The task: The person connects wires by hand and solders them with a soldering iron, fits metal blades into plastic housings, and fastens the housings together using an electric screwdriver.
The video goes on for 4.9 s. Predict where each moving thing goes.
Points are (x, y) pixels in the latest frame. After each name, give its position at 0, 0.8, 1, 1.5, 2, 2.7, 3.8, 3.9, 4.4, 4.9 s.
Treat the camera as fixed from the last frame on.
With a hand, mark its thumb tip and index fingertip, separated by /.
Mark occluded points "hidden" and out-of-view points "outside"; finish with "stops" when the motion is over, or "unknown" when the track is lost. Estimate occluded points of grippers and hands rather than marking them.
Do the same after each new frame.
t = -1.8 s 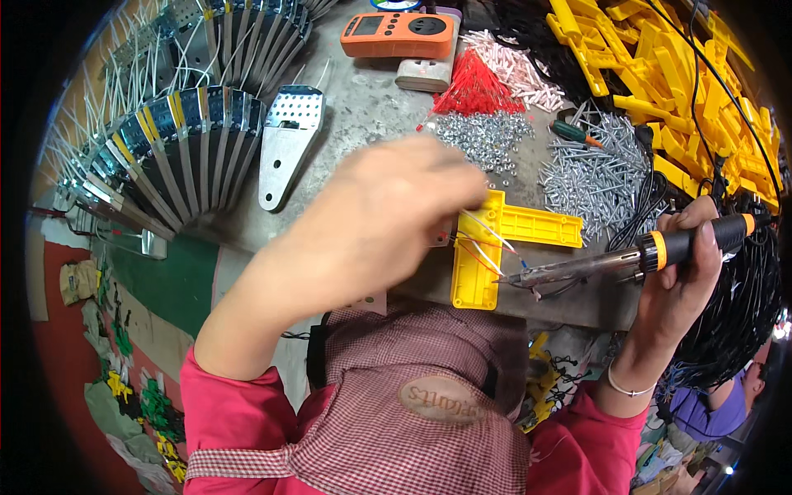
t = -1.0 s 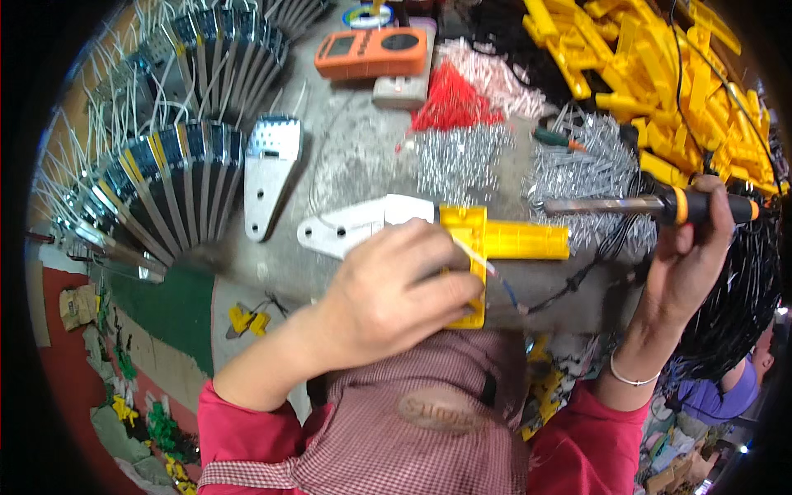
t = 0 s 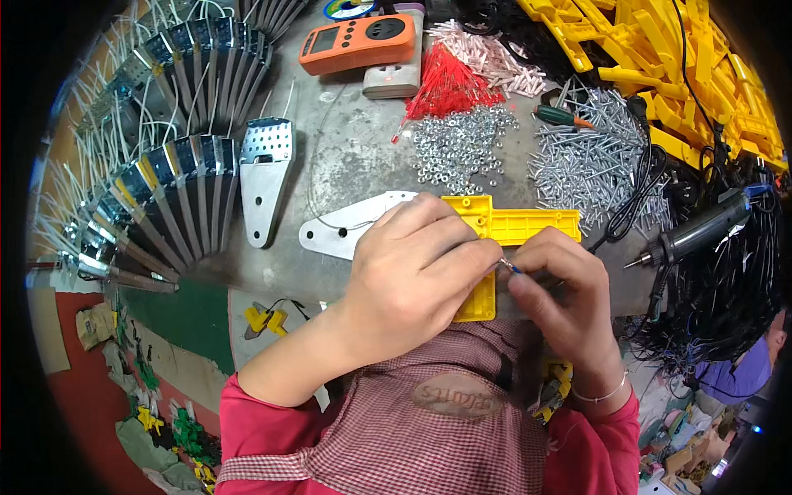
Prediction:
yellow housing half with wires: (490, 226) (488, 232) (489, 230) (487, 228) (489, 228) (502, 226) (475, 271) (478, 274) (502, 230) (490, 229)
perforated metal blade: (350, 226) (350, 226) (350, 226) (350, 226) (350, 226) (350, 226) hidden hidden (364, 213) (356, 215)
small green screwdriver: (561, 116) (561, 116) (561, 116) (561, 116) (561, 116) (561, 116) (561, 116) (561, 116) (552, 106) (658, 195)
black power cord: (625, 213) (630, 208) (630, 207) (630, 201) (633, 198) (638, 197) (635, 202) (636, 207) (631, 202) (631, 202)
left hand: (476, 263)/(488, 244) (464, 265)/(473, 249) (466, 265)/(476, 250) (472, 262)/(478, 248) (472, 268)/(477, 253) (484, 251)/(488, 235) (473, 246)/(480, 223) (474, 245)/(484, 229) (457, 257)/(467, 255) (460, 243)/(465, 225)
right hand: (509, 290)/(519, 263) (509, 262)/(524, 264) (515, 247)/(526, 255) (499, 250)/(505, 262) (507, 267)/(510, 255) (528, 238)/(530, 253) (501, 277)/(513, 269) (496, 293)/(508, 277) (573, 109)/(556, 84) (706, 134)/(648, 236)

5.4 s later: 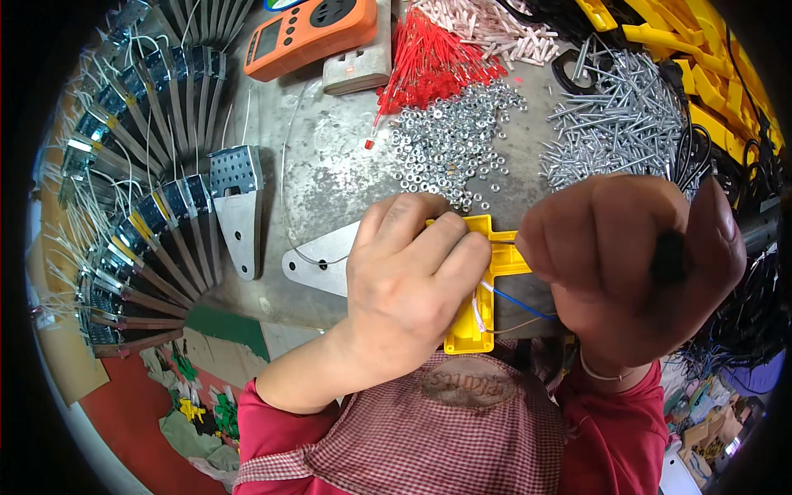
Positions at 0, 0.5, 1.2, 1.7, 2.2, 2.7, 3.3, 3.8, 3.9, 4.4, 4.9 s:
yellow housing half with wires: (491, 254) (458, 253) (475, 253) (481, 253) (488, 251) (481, 248) (480, 242) (487, 244) (486, 245) (483, 239) (482, 250)
perforated metal blade: (324, 259) (275, 229) (222, 237) (352, 269) (355, 261) (361, 259) (357, 254) (356, 262) (359, 261) (353, 254) (351, 269)
small green screwdriver: (668, 256) (554, 254) (576, 110) (577, 76) (577, 76) (577, 76) (577, 76) (577, 76) (577, 76) hidden hidden
yellow plastic housing cover: hidden hidden hidden hidden hidden hidden hidden outside outside (549, 63) (549, 63)
black power cord: (666, 196) (666, 196) (666, 196) (666, 196) (666, 196) (590, 247) (605, 244) (680, 192) stops
left hand: (469, 269)/(466, 246) (461, 260)/(453, 169) (545, 344)/(517, 190) (476, 346)/(485, 295) (479, 326)/(481, 306) (457, 314)/(512, 272) (469, 307)/(508, 255) (480, 308)/(517, 259) (481, 307)/(516, 259) (477, 300)/(513, 253) (473, 307)/(509, 259)
right hand: (742, 165)/(644, 310) (598, 223)/(508, 323) (498, 65)/(471, 31) (534, 269)/(500, 246) (626, 283)/(618, 255) (601, 257)/(607, 240) (625, 300)/(624, 284) outside outside outside unknown

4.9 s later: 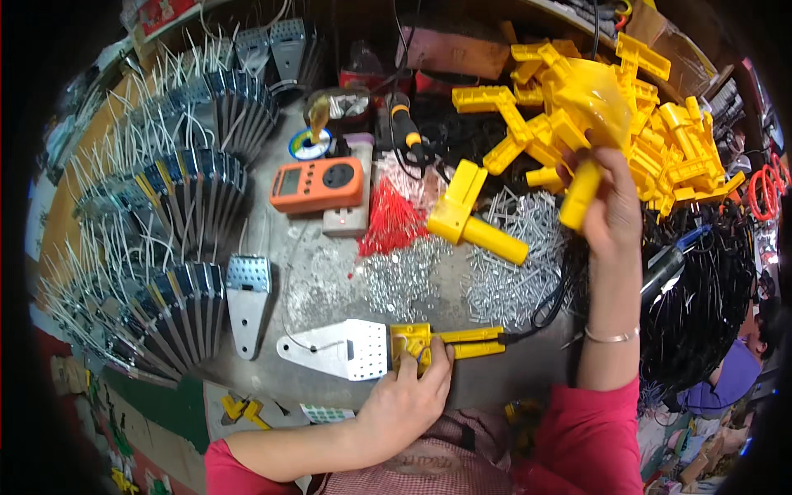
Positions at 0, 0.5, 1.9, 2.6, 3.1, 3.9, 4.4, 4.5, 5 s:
perforated metal blade: (338, 350) (343, 339) (336, 359) (357, 355) (355, 355) (350, 350) stops
yellow plastic housing cover: (592, 130) (584, 320) (432, 366) (442, 367) (441, 363) (434, 361) (431, 362) (434, 361) (438, 361)
left hand: (422, 385)/(446, 349) (427, 378)/(444, 343) (420, 429)/(434, 400) (444, 419)/(463, 398) (441, 420)/(461, 398) (429, 414)/(453, 390) (419, 411)/(444, 395) (419, 410)/(445, 397) (426, 409)/(439, 401)
right hand: (591, 147)/(573, 134) (536, 317)/(539, 295) (508, 303)/(505, 279) (458, 348)/(440, 336) (457, 346)/(427, 330) (496, 347)/(495, 340) (512, 353)/(506, 346) (514, 352)/(508, 344) (504, 350)/(500, 341)

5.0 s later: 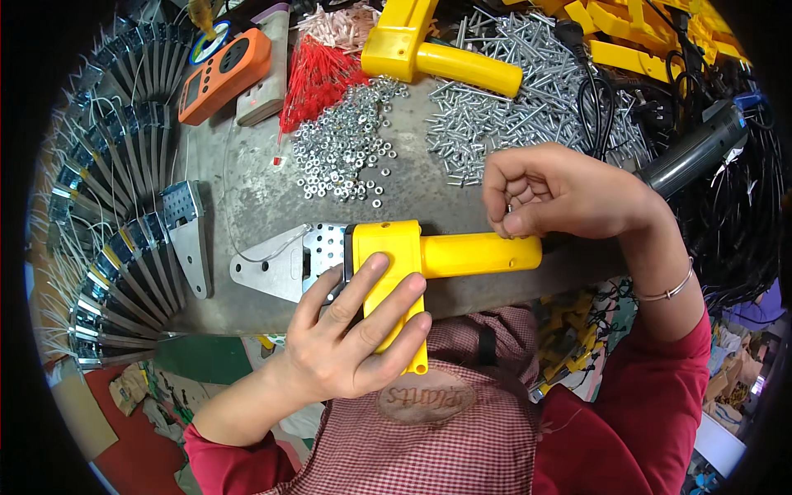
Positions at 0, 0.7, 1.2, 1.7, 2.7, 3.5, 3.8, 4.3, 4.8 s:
perforated metal blade: (291, 261) (310, 260) (352, 276) stops
yellow plastic housing cover: (410, 260) (430, 255) (436, 265) stops
left hand: (403, 329)/(412, 321) (427, 337)/(437, 309) (419, 180)/(427, 156) (400, 231)/(409, 216) (418, 210)/(428, 186) (399, 364)/(404, 355) (394, 351)/(398, 344) (338, 300)/(341, 295) (349, 279)/(362, 267)
right hand: (502, 236)/(496, 222) (525, 220)/(521, 211) (558, 168)/(555, 144) (571, 261)/(578, 249) (567, 301)/(563, 288) (505, 334)/(506, 327) (439, 281)/(438, 271) (439, 295)/(439, 283) (455, 365)/(472, 359)

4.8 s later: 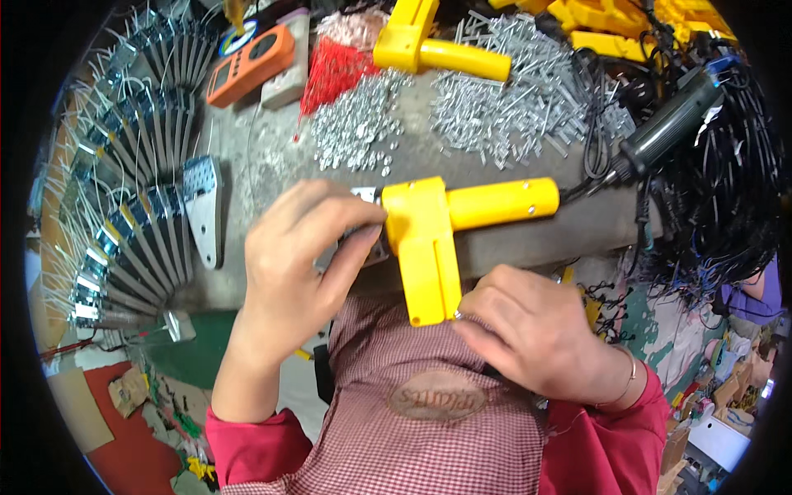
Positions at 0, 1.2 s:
left hand: (355, 235)/(367, 216) (383, 225)/(399, 201)
right hand: (461, 328)/(478, 318) (533, 82)/(525, 74)

